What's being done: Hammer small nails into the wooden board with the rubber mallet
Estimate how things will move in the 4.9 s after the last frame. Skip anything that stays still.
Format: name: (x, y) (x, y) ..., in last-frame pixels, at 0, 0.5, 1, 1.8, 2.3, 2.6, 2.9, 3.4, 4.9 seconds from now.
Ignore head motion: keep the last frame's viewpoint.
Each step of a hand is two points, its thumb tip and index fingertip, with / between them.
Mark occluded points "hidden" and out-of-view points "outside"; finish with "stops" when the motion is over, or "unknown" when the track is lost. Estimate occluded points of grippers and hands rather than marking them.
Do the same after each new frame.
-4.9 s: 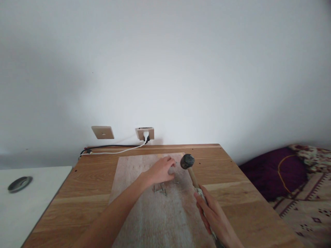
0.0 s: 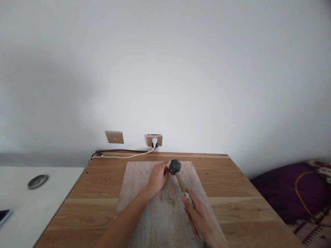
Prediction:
rubber mallet with black head: (185, 193) (189, 195) (190, 198) (178, 192) (181, 192) (185, 194) (185, 194) (183, 195) (182, 190)
small metal nail: hidden (176, 201) (164, 170) (162, 170) (162, 170) hidden hidden hidden hidden
small metal nail: hidden hidden hidden hidden hidden hidden (168, 200) (158, 170) hidden
left hand: (166, 174)/(170, 163) (173, 199)/(171, 204) (162, 171)/(167, 170) (160, 174)/(165, 166) (159, 174)/(163, 166) (164, 207)/(165, 206) (163, 198)/(166, 198) (156, 172)/(160, 171) (167, 201)/(168, 200)
right hand: (182, 196)/(179, 196) (185, 199)/(183, 197) (187, 201)/(184, 199) (174, 194)/(173, 194) (177, 195)/(175, 197) (180, 197)/(180, 202) (180, 198)/(183, 206) (179, 198)/(180, 204) (178, 194)/(178, 197)

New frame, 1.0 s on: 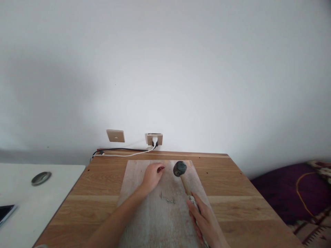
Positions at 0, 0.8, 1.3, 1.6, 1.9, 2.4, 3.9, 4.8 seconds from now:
rubber mallet with black head: (190, 195) (178, 189) (180, 190) (184, 191) (184, 192) (183, 192) (182, 188) (181, 191)
small metal nail: hidden hidden hidden hidden (168, 197) (158, 168) hidden hidden
left hand: (162, 169)/(167, 168) (160, 172)/(165, 164) (159, 172)/(163, 165) (164, 204)/(165, 203) (162, 195)/(166, 195) (157, 170)/(160, 169) (166, 198)/(168, 197) (166, 206)/(165, 202)
right hand: (187, 198)/(184, 196) (173, 191)/(173, 192) (176, 192)/(175, 194) (180, 194)/(180, 199) (180, 195)/(182, 203) (178, 195)/(179, 201) (178, 191)/(178, 195) (177, 194)/(177, 199)

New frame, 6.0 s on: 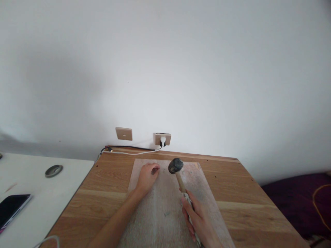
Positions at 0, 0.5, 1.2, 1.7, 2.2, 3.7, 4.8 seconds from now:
rubber mallet with black head: (184, 193) (180, 191) (176, 190) (176, 190) (174, 191) (198, 196) (170, 191)
small metal nail: hidden hidden hidden hidden hidden (185, 203) (154, 168)
left hand: (157, 171)/(160, 170) (157, 170)/(161, 170) (157, 172)/(161, 171) (157, 171)/(161, 166) (156, 172)/(160, 165) (180, 202)/(180, 202) (152, 171)/(156, 168)
right hand: (180, 195)/(179, 198) (176, 194)/(175, 195) (172, 194)/(171, 195) (172, 194)/(170, 195) (171, 194)/(169, 192) (194, 199)/(192, 204) (166, 194)/(163, 194)

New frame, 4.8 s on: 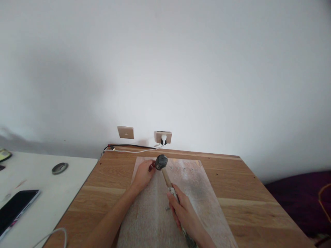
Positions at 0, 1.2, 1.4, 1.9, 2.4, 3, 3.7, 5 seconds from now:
rubber mallet with black head: (171, 187) (168, 188) (168, 188) (179, 188) (183, 190) (184, 192) (187, 193) (192, 209)
small metal nail: (168, 209) (168, 209) (168, 209) (168, 209) (165, 207) (148, 167) hidden hidden
left hand: (154, 169)/(157, 166) (152, 169)/(157, 162) (152, 170)/(157, 162) (160, 192)/(164, 186) (164, 209)/(165, 206) (146, 170)/(148, 172) unknown
right hand: (167, 191)/(164, 191) (165, 191)/(162, 186) (165, 191)/(163, 187) (175, 192)/(174, 187) (180, 193)/(178, 190) (181, 195)/(179, 190) (184, 195)/(181, 191) (190, 213)/(187, 204)

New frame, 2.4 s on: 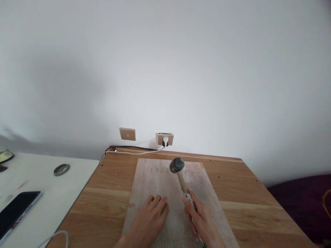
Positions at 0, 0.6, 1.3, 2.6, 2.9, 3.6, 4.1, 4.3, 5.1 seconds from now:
rubber mallet with black head: (186, 193) (186, 195) (189, 196) (195, 212) (195, 213) (195, 215) (195, 217) (194, 216) (192, 211)
small metal nail: (168, 210) (150, 169) hidden hidden hidden hidden hidden hidden (153, 168)
left hand: (166, 212)/(167, 209) (147, 172)/(149, 174) unknown
right hand: (183, 196)/(180, 192) (183, 198)/(181, 192) (187, 198)/(183, 194) (193, 216)/(190, 207) unknown

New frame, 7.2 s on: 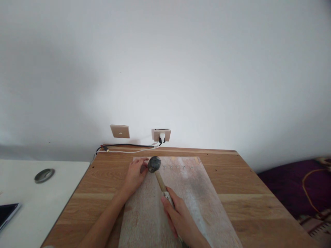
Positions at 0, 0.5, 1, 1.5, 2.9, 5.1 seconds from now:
rubber mallet with black head: (165, 192) (202, 207) (188, 205) (186, 205) (186, 205) (198, 199)
pale wooden board: (171, 198) (171, 198) (171, 198) (171, 198) (230, 199) (175, 195)
left hand: (145, 169)/(149, 161) (147, 168)/(150, 162) (147, 168)/(149, 163) (140, 182)/(142, 174) (203, 220)/(213, 209) unknown
right hand: (161, 196)/(158, 191) (196, 211)/(189, 202) (181, 211)/(188, 199) (194, 223)/(190, 212) (306, 245)/(283, 226) (207, 176)/(207, 169)

